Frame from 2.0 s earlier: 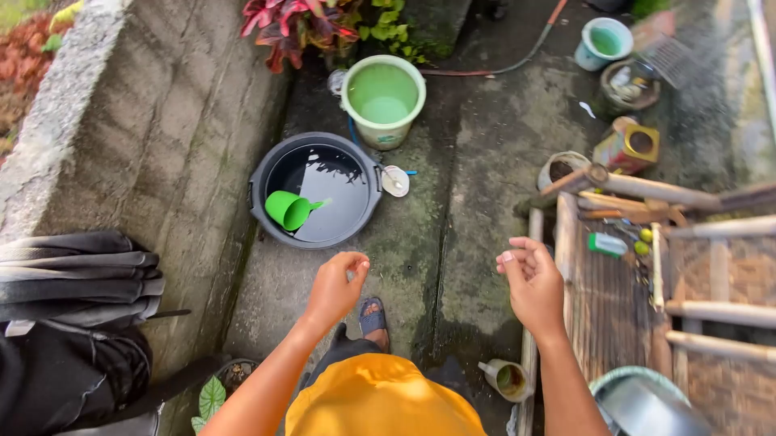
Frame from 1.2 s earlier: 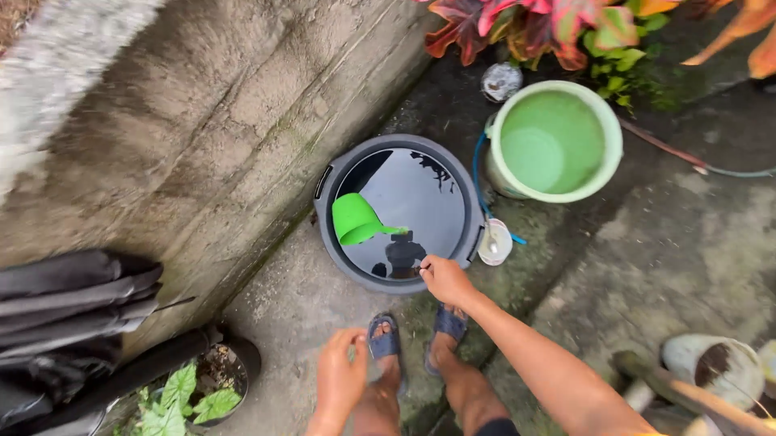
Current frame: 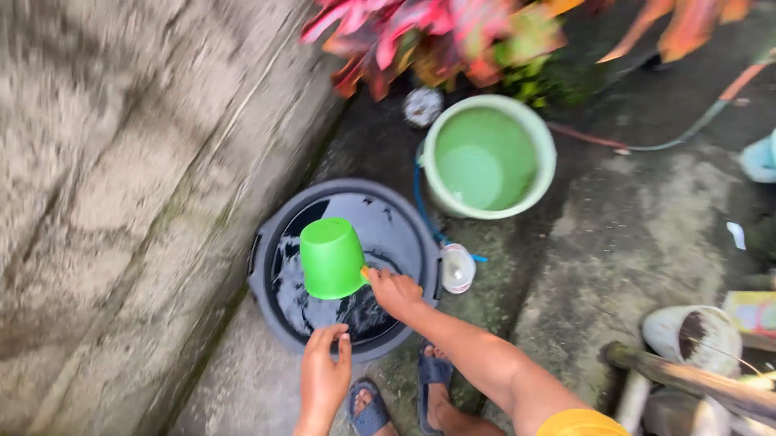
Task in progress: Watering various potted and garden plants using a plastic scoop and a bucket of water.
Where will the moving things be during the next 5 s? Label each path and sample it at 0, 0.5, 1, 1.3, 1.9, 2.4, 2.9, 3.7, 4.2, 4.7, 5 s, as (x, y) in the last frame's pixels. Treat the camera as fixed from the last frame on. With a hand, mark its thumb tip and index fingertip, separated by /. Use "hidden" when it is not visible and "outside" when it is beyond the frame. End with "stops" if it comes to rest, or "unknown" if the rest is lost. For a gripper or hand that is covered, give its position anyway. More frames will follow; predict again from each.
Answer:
green plastic water scoop: (332, 258) (468, 174) (495, 159) (485, 166) (500, 161) (741, 103) outside outside outside outside outside
left hand: (343, 337)/(347, 329) (459, 261)/(458, 256) (492, 259)/(490, 257) (478, 257)/(478, 257) (503, 231)/(504, 229) (649, 145)/(645, 142) outside outside outside outside outside
right hand: (379, 281)/(378, 276) (494, 222)/(493, 203) (517, 200)/(512, 179) (498, 203)/(497, 188) (506, 197)/(511, 194) (709, 173)/(735, 182) outside outside outside outside outside

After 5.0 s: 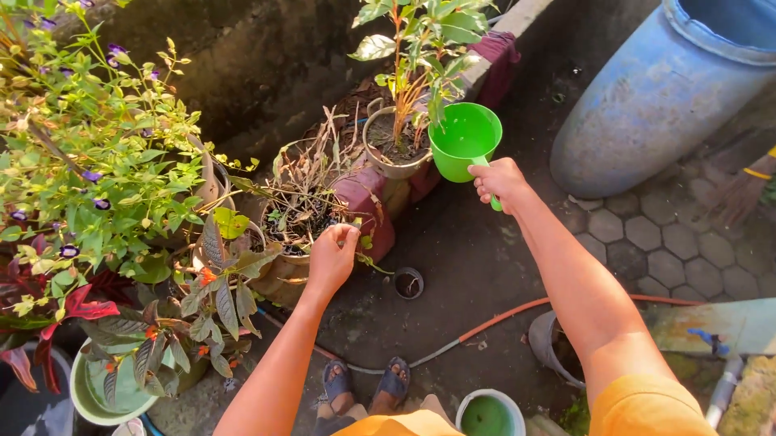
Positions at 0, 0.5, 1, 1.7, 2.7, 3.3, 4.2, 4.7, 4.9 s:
green plastic water scoop: (464, 142) (454, 132) (458, 123) (450, 114) (459, 120) (454, 151) (348, 182) (310, 183) (286, 181)
left hand: (355, 232)/(359, 236) (359, 201)/(361, 205) (354, 198)/(358, 199) (348, 197)/(352, 198) (345, 202)/(349, 204) (302, 203)/(310, 202) (286, 232)/(293, 231) (248, 247)/(251, 241) (222, 258)/(219, 251)
right hand: (471, 170)/(474, 176) (465, 159)/(468, 165) (470, 147)/(471, 154) (463, 132)/(466, 139) (471, 139)/(474, 149) (471, 176)/(474, 185) (385, 211)/(392, 223) (354, 213)/(363, 223) (333, 210)/(343, 218)

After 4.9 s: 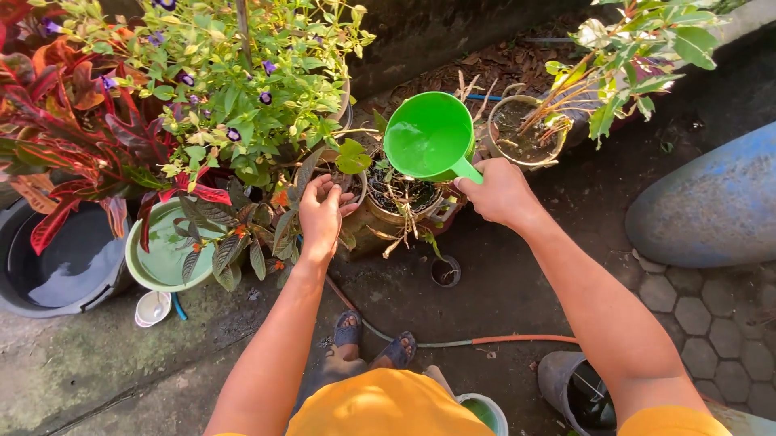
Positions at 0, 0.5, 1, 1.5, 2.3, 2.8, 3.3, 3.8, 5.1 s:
green plastic water scoop: (429, 137) (383, 131) (386, 121) (396, 131) (388, 117) (382, 113) (366, 62) outside outside
left hand: (337, 187)/(330, 178) (302, 175)/(307, 172) (297, 169)/(304, 168) (309, 167)/(314, 165) (320, 164)/(325, 162) (337, 148)/(346, 151) (311, 114)/(317, 115) (256, 80)/(266, 80) (253, 56)/(261, 63)
right hand: (465, 183)/(468, 194) (418, 179)/(430, 186) (420, 167)/(430, 171) (430, 177)/(442, 182) (422, 166)/(433, 174) (420, 162)/(429, 171) (417, 107)/(424, 118) (373, 21)/(396, 47) outside/(411, 7)

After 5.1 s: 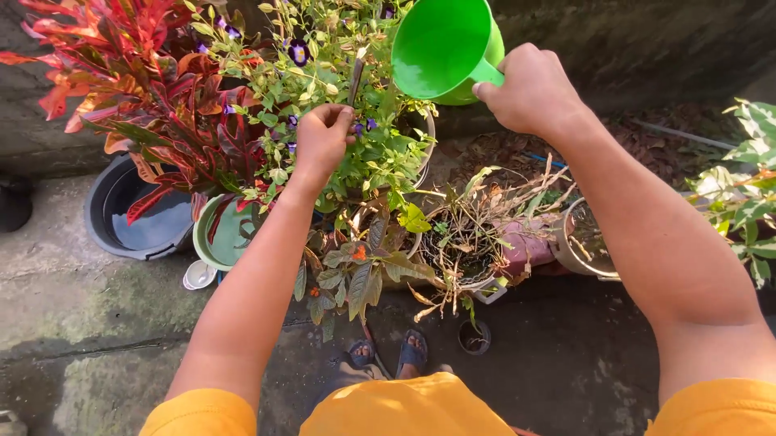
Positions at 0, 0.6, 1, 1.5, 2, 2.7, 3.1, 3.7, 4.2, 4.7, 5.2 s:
green plastic water scoop: (446, 48) outside outside outside (434, 5) (427, 32) (426, 36) (465, 7) outside outside outside
left hand: (350, 110)/(356, 115) (319, 99)/(325, 103) (301, 95)/(312, 84) (308, 76)/(319, 72) (316, 86)/(327, 83) (336, 106)/(341, 99) (338, 111)/(344, 100) (330, 105)/(332, 92) stops
right hand: (477, 88)/(514, 105) (445, 1)/outside outside/(450, 16) (443, 2)/(481, 16) (486, 31)/(514, 56) (472, 70)/(506, 84) (471, 76)/(509, 91) (502, 47)/(535, 52) (462, 6)/(498, 9) (428, 12)/(471, 21) (431, 26)/(476, 35)

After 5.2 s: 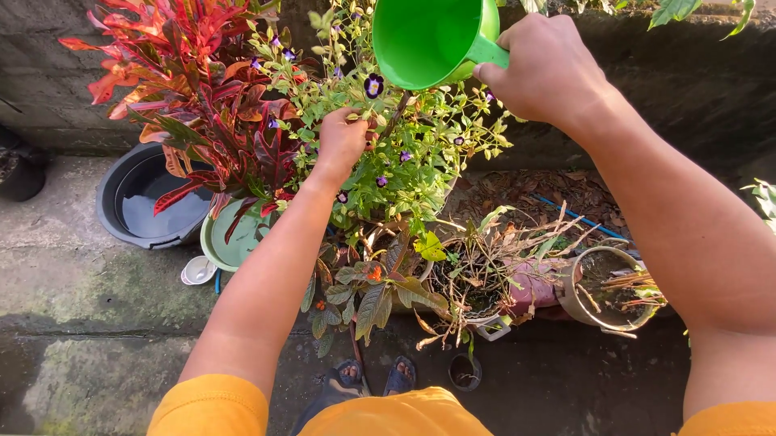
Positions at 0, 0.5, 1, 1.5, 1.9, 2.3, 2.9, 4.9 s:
green plastic water scoop: (433, 35) (466, 43) (509, 45) (493, 19) (444, 16) (420, 18) (476, 42) hidden
left hand: (364, 126)/(367, 110) (374, 126)/(378, 117) (366, 126)/(366, 113) (360, 131)/(362, 114) (351, 138)/(360, 130) (350, 137)/(359, 129) (352, 130)/(367, 112) (349, 133)/(357, 136)
right hand: (476, 70)/(517, 84) (511, 81)/(548, 92) (544, 86)/(574, 95) (524, 53)/(560, 63) (482, 47)/(514, 55) (462, 51)/(496, 52) (521, 86)/(540, 82) unknown

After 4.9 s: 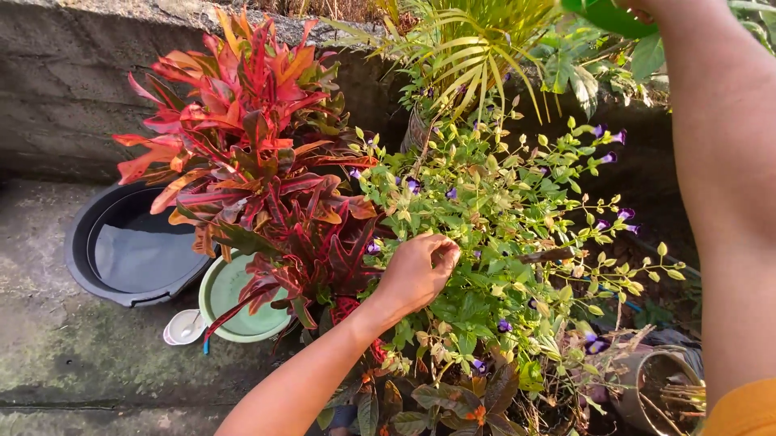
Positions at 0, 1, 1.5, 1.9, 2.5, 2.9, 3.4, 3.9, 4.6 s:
green plastic water scoop: hidden hidden outside outside (385, 285) (185, 340) (278, 289) (261, 301) (271, 301)
left hand: (446, 252)/(450, 252) (452, 253)/(451, 248) (455, 258)/(452, 259) (422, 274)/(424, 268) (208, 390)/(216, 379) (119, 412)/(128, 402) (156, 383)/(164, 382) (170, 391)/(176, 390) (189, 372)/(196, 372)

